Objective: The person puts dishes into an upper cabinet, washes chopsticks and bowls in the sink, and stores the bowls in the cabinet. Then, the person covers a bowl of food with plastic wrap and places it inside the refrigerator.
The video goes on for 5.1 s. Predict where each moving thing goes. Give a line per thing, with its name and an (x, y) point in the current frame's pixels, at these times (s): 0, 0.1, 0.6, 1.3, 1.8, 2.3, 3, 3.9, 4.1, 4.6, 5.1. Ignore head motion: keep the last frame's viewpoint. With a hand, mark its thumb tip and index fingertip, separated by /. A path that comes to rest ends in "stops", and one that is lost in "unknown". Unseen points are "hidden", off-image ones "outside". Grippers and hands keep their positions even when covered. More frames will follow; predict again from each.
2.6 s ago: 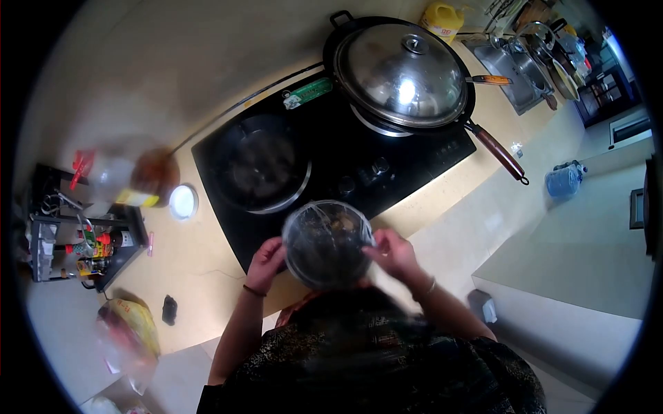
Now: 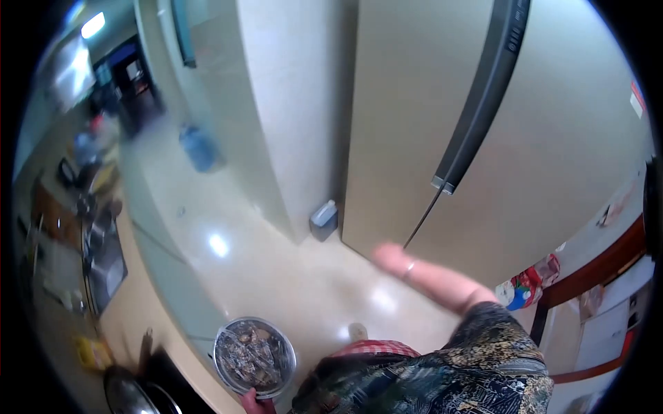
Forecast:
steel bowl of food covered in plastic wrap: (254, 357) (263, 332) (327, 235) (353, 207) (367, 212) (423, 155) (515, 109) (526, 120) stops
beige right-side refrigerator door: (549, 166) (549, 166) (541, 151) (566, 195) (567, 255) (567, 303) (565, 320) (562, 315) (566, 318) (568, 330) (568, 324)
left hand: (257, 387)/(261, 382) (261, 364)/(263, 355) (304, 254)/(302, 235) (320, 205)/(332, 194) (338, 200)/(353, 192) (395, 143)/(411, 154) (505, 93)/(509, 104) (515, 99)/(521, 107) (504, 80)/(507, 92) (497, 81)/(495, 94) unknown
right hand: (380, 262)/(382, 262) (417, 214)/(417, 212) (453, 202)/(452, 198) (404, 283)/(412, 291) (350, 335)/(373, 347) (352, 367)/(367, 384) (360, 371)/(368, 386) (354, 372)/(359, 383) stops

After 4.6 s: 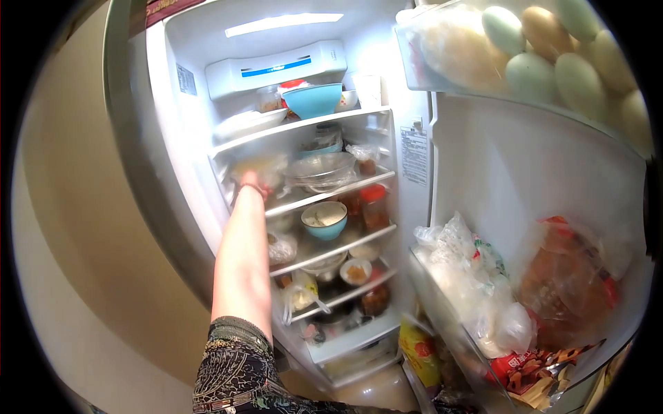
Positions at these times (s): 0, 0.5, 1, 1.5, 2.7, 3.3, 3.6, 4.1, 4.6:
steel bowl of food covered in plastic wrap: (321, 171) (321, 171) (321, 171) (337, 170) (338, 186) stops
beige right-side refrigerator door: (523, 223) (521, 222) (519, 221) (518, 226) (500, 239) (532, 268) (508, 281) (516, 296) (511, 272)

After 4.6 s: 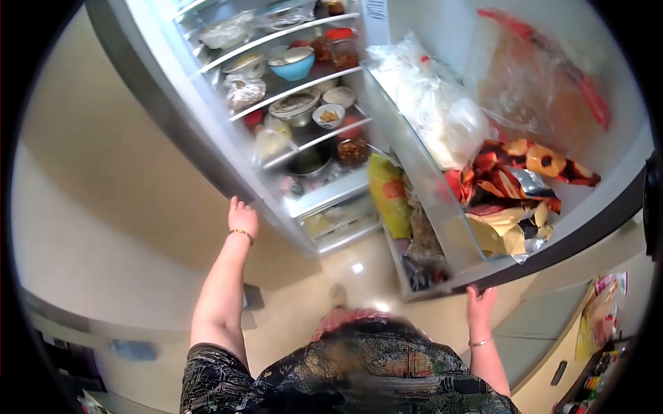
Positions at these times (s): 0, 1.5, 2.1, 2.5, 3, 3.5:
beige right-side refrigerator door: (497, 114) (506, 90) (501, 101) (457, 108) (352, 151) hidden
left hand: (254, 220)/(249, 216) (299, 352)/(289, 344) (331, 377)/(321, 371) (337, 397)/(326, 392) (364, 409)/(356, 409) outside
right hand: (466, 288)/(482, 277) (456, 293)/(469, 278) (445, 290)/(453, 280) (416, 294)/(426, 286) (359, 274)/(344, 257) outside

